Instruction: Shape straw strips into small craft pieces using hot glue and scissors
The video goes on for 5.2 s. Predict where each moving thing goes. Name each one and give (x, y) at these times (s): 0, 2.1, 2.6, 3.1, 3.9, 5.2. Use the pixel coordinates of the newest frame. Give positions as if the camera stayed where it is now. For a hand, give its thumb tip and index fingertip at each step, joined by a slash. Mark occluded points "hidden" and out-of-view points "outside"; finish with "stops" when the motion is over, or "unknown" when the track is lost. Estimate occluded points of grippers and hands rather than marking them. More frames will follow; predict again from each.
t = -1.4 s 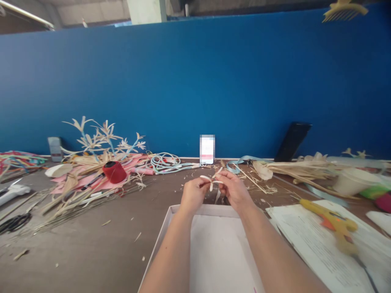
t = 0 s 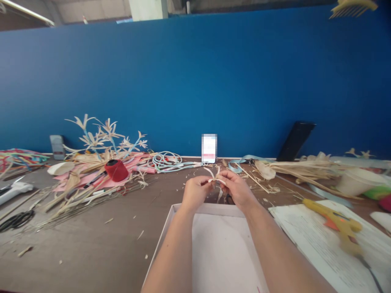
small straw flower piece: (214, 178) (200, 170) (203, 171) (205, 171) (199, 168) (200, 168)
yellow hot glue gun: (337, 221) hidden hidden (313, 178) (224, 178) (224, 179)
left hand: (214, 182)/(216, 182) (205, 174)/(204, 172) (209, 174)/(208, 173) (213, 175)/(212, 175) (205, 171)/(204, 171) (205, 172)/(204, 171)

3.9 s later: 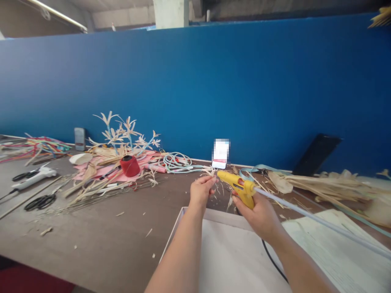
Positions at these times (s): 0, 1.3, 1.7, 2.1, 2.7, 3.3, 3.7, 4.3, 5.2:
small straw flower piece: (211, 173) (212, 173) (212, 173) (212, 173) (211, 172) (211, 172) (212, 172) (212, 174) (227, 182)
yellow hot glue gun: (239, 186) (239, 187) (239, 188) (239, 188) (317, 197) (364, 242) (357, 250) stops
left hand: (217, 176)/(216, 176) (218, 178)/(216, 176) (218, 178)/(216, 176) (217, 178)/(216, 176) (218, 177)/(216, 176) (219, 178)/(216, 176) (220, 179)/(217, 177) (221, 179)/(218, 178) (230, 188)/(229, 187)
right hand: (235, 196)/(233, 193) (235, 198)/(235, 197) (235, 198)/(235, 198) (235, 198)/(235, 197) (303, 204)/(302, 202) (350, 236)/(353, 236) (349, 243)/(347, 245) unknown

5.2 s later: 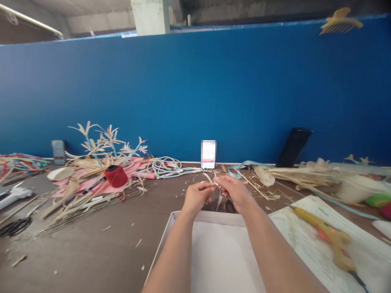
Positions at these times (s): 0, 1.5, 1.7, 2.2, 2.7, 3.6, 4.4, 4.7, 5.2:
left hand: (217, 187)/(216, 187) (216, 189)/(215, 190) (216, 190)/(216, 191) (216, 189)/(216, 191) (213, 189)/(215, 188) (210, 185)/(213, 183) (212, 182)/(213, 181) (212, 182)/(213, 180) (213, 182)/(214, 178)
right hand: (215, 177)/(215, 182) (217, 182)/(219, 187) (217, 182)/(219, 187) (217, 182)/(219, 187) (217, 181)/(220, 188) (226, 172)/(221, 174) (212, 183)/(209, 181) stops

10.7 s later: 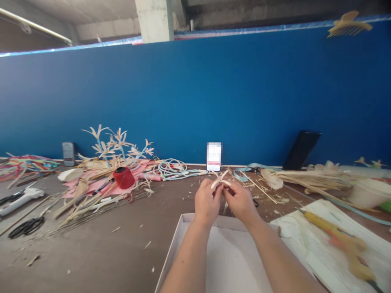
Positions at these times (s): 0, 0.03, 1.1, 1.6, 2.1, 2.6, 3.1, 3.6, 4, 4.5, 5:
small straw flower piece: (219, 181) (219, 181) (220, 182) (219, 182) (221, 185) (206, 179) (213, 181) (213, 181) (216, 178) (228, 173) (219, 177)
left hand: (220, 186)/(225, 186) (220, 186)/(225, 186) (221, 187)/(225, 186) (218, 186)/(222, 183) (213, 188)/(220, 177) (206, 183)/(211, 185) (213, 185)/(217, 185) (214, 185)/(217, 186) (216, 186)/(217, 182) (212, 184)/(211, 179) (220, 185)/(218, 177)
right hand: (223, 187)/(218, 184) (223, 187)/(218, 184) (223, 189)/(219, 187) (222, 188)/(216, 184) (225, 186)/(223, 175) (222, 188)/(219, 180) (219, 189)/(217, 180) (218, 188)/(216, 183) (219, 187)/(216, 188) (226, 182)/(224, 182) (225, 186)/(220, 183)

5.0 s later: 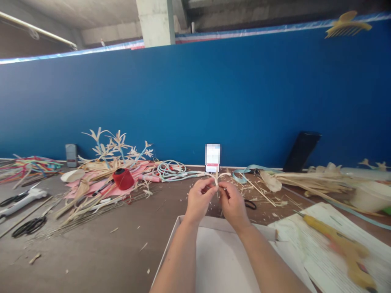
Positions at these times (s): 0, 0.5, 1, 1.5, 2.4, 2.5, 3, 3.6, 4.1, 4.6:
small straw flower piece: (216, 179) (216, 185) (220, 188) (220, 189) (220, 189) (220, 189) (220, 189) (216, 185) stops
left hand: (216, 187)/(215, 179) (216, 186)/(219, 186) (218, 189)/(221, 186) (218, 190)/(222, 187) (217, 190)/(221, 188) (217, 190)/(220, 189) (216, 189)/(220, 189) (216, 187)/(218, 180) (217, 187)/(218, 182) (216, 186)/(219, 184)
right hand: (221, 189)/(217, 185) (221, 190)/(214, 185) (221, 190)/(213, 185) (220, 191)/(214, 184) (220, 192)/(214, 193) (219, 192)/(215, 194) (219, 192)/(214, 193) (217, 192)/(213, 192) (219, 191)/(216, 187) (218, 191)/(215, 188)

